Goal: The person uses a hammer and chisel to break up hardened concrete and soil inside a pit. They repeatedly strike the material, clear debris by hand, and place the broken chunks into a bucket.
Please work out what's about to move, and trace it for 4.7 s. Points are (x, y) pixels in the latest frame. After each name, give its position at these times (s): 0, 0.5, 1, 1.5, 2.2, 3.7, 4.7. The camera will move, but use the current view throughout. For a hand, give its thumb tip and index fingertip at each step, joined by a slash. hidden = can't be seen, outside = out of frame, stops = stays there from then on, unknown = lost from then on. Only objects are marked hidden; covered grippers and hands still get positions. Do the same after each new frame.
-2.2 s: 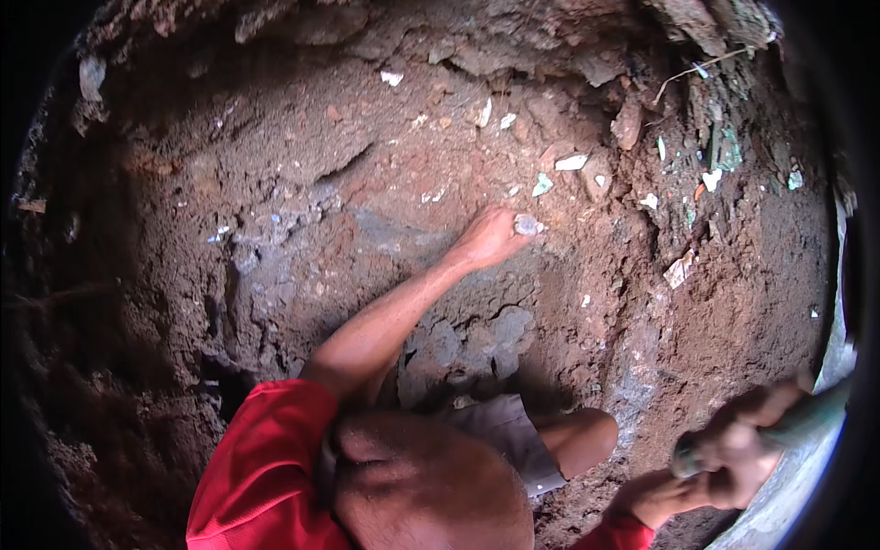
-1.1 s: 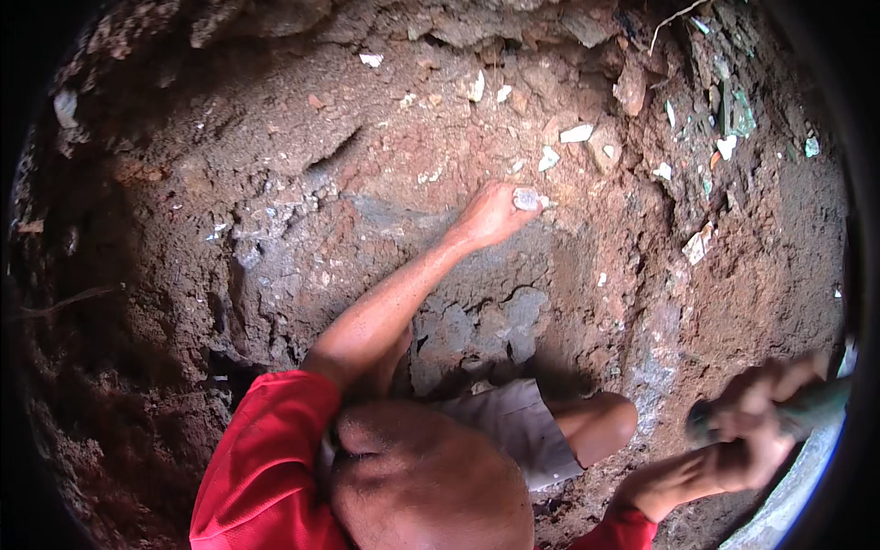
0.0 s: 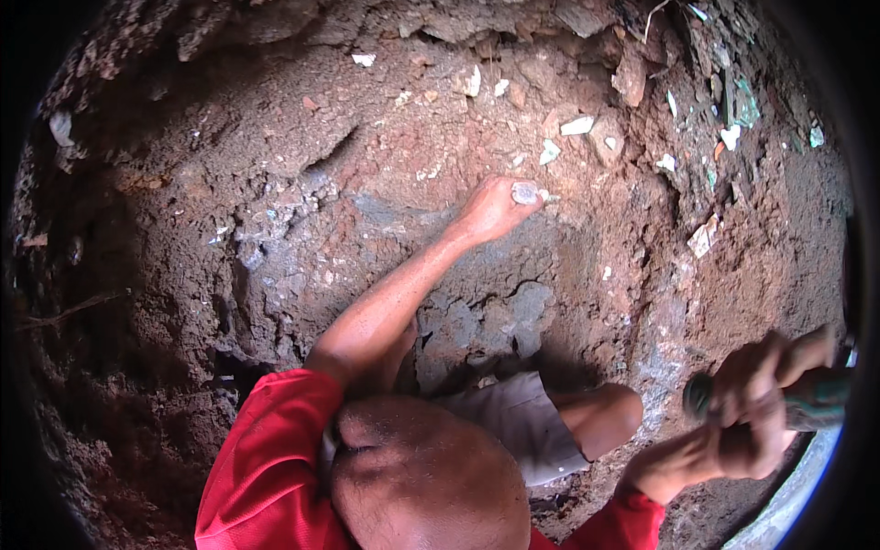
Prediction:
green-handled hammer: (817, 399) (794, 277) (728, 243) (628, 245) (583, 290) (607, 321) (604, 321)
steel chisel: (523, 194) (515, 193) (514, 192) (518, 194) (518, 274) (490, 255) (472, 259)
left hand: (542, 198)/(526, 203) (536, 199)/(517, 203) (535, 193)/(516, 202) (537, 202)/(523, 204) (549, 275)/(531, 281) (513, 238)/(483, 268) (495, 247)/(466, 275)
right hand: (745, 386)/(775, 372) (666, 361)/(696, 347) (636, 369)/(662, 356) (587, 378)/(605, 364) (550, 372)/(563, 366) (565, 388)/(574, 387) (566, 390)/(575, 384)

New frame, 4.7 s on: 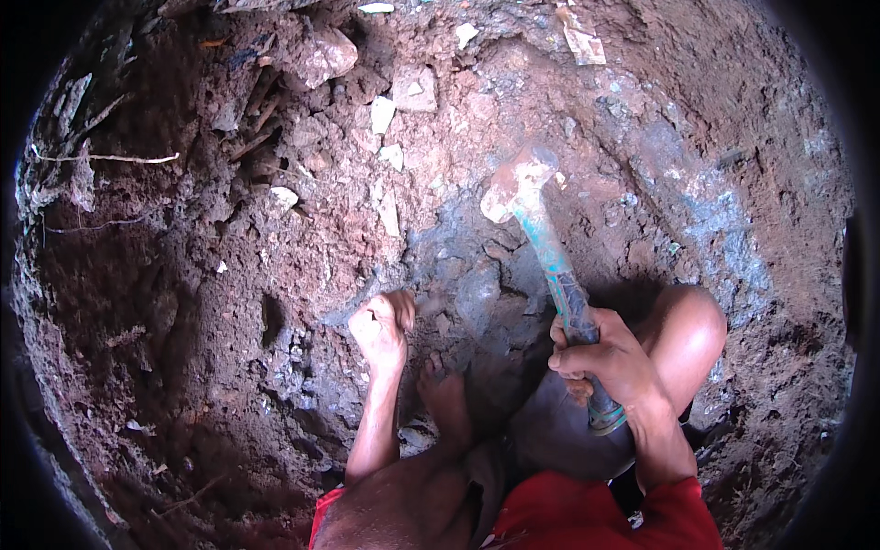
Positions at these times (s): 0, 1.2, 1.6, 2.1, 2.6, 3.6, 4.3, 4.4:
green-handled hammer: (549, 254) (555, 257) (587, 256) (619, 261) (618, 265) (580, 273) (590, 270) (588, 268)
steel chisel: (377, 318) (373, 344) (341, 356) (373, 352) (389, 365) (477, 332) (467, 313) (466, 305)
left hand: (374, 299)/(396, 326) (385, 316)/(399, 347) (300, 352)/(332, 372) (392, 321)/(397, 352) (413, 340)/(410, 346) (526, 335)/(507, 331) (508, 309)/(491, 308) (506, 300)/(486, 303)
right hand: (553, 364)/(566, 348) (562, 361)/(572, 349) (595, 319)/(586, 315) (628, 319)/(619, 312) (641, 305)/(624, 303) (608, 315)/(590, 312) (619, 307)/(599, 304) (617, 305)/(597, 303)

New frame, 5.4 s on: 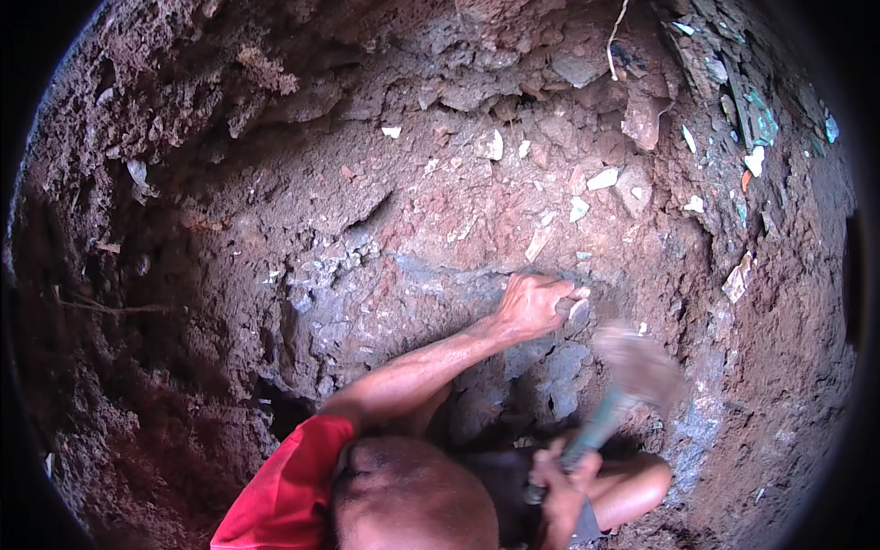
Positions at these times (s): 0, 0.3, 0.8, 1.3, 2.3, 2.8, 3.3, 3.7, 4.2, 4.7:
green-handled hammer: (608, 412) outside hidden (586, 397) (630, 334) (623, 339) (607, 407) (593, 407) (584, 386) (603, 358)
steel chisel: (564, 305) (569, 307) (564, 306) (564, 297) (550, 300) (548, 296) (540, 297) (541, 328) (538, 342) (546, 318)
left hand: (571, 301)/(564, 295) (562, 308)/(564, 297) (565, 307)/(563, 298) (564, 303)/(564, 295) (549, 306)/(543, 300) (558, 298)/(542, 298) (551, 295)/(548, 293) (560, 327)/(549, 322) (558, 343)/(548, 335) (558, 318)/(547, 314)
right hand: (550, 453)/(569, 455) (701, 518)/(679, 508) (730, 489)/(711, 502) (539, 424)/(549, 429) (548, 407)/(552, 428) (563, 411)/(566, 438) (558, 450)/(559, 457) (550, 449)/(555, 449) (538, 425)/(545, 442) (538, 414)/(546, 427)

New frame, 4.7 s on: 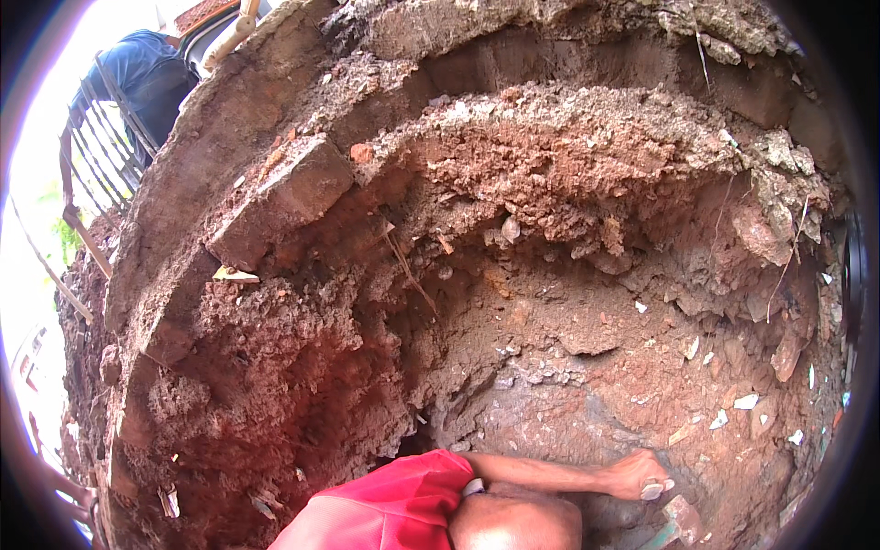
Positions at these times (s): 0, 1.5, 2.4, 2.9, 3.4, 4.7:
green-handled hammer: (668, 531) hidden hidden hidden outside outside
steel chisel: (649, 488) (672, 483) (677, 486) (673, 484) (647, 492) (644, 491)
left hand: (657, 492)/(652, 486) (670, 484)/(679, 477) (670, 488)/(677, 482) (667, 484)/(675, 478) (649, 504)/(650, 499) (644, 506)/(649, 501)

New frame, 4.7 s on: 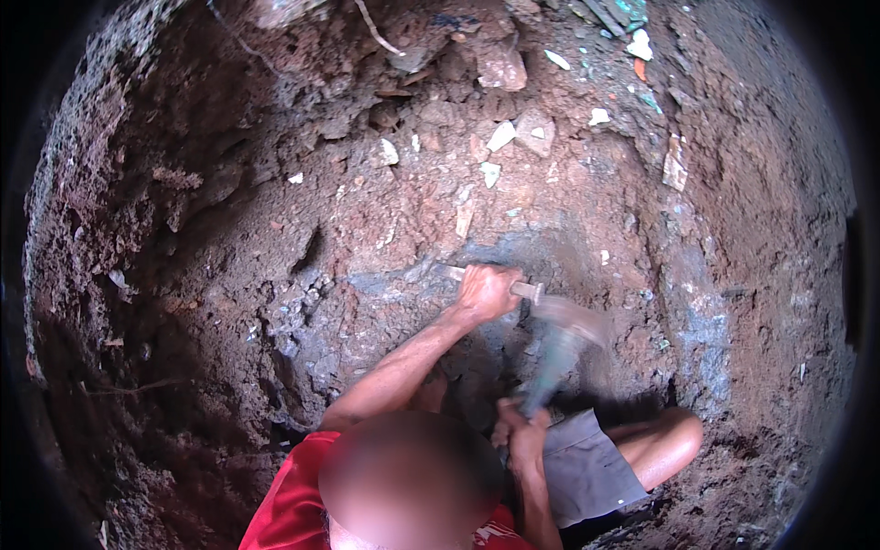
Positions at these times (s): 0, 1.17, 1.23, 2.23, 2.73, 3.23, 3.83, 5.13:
green-handled hammer: (554, 360) (512, 354) (511, 359) (607, 376) (545, 366) (495, 359) (595, 372) (551, 315)
steel chisel: (498, 283) (483, 295) (483, 294) (493, 279) (486, 298) (465, 296) (474, 309) (481, 301)
left hand: (514, 292)/(514, 284) (495, 265)/(503, 258) (495, 273)/(499, 264) (503, 261)/(491, 276) (497, 279)/(485, 288) (493, 282)/(476, 292) (493, 291)/(478, 301) (506, 281)/(490, 298)
right hand: (520, 405)/(532, 407) (528, 397)/(519, 422) (505, 407)/(502, 431) (566, 433)/(553, 430) (507, 414)/(517, 410) (466, 422)/(478, 418) (547, 421)/(556, 416) (494, 314)/(501, 319)

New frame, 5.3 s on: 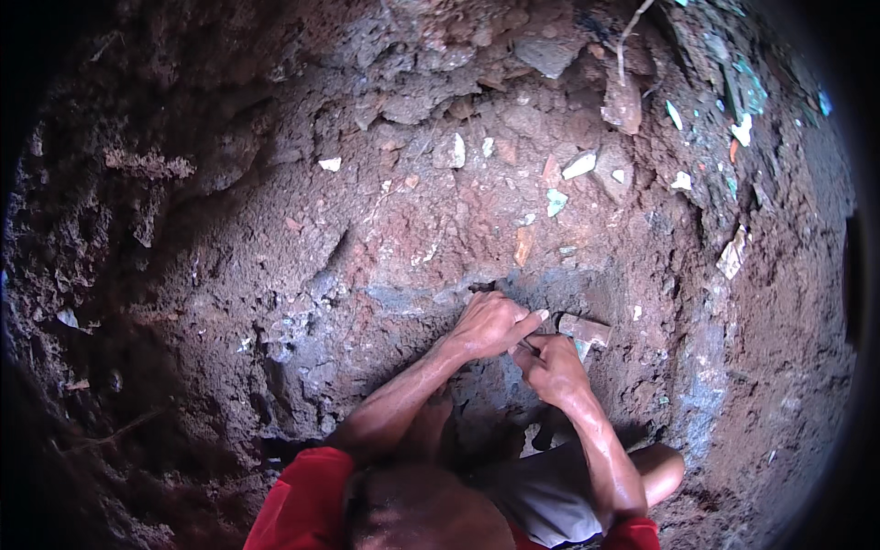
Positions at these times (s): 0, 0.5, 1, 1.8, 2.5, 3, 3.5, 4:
steel chisel: (512, 340) (507, 330) (502, 326) (448, 384) (390, 368) (365, 358) (365, 345) (366, 342)
left hand: (543, 313)/(514, 330) (532, 316)/(510, 322) (532, 315)/(505, 317) (462, 325)/(452, 362) (383, 303)/(393, 356) (355, 297)/(368, 348) (357, 290)/(365, 338) (358, 284)/(367, 336)
right hand: (519, 353)/(518, 350) (506, 344)/(510, 342) (505, 343)/(501, 330) (516, 318)/(496, 308) (489, 244)/(470, 243) (481, 253)/(471, 251) (491, 260)/(482, 264) (503, 260)/(495, 265)

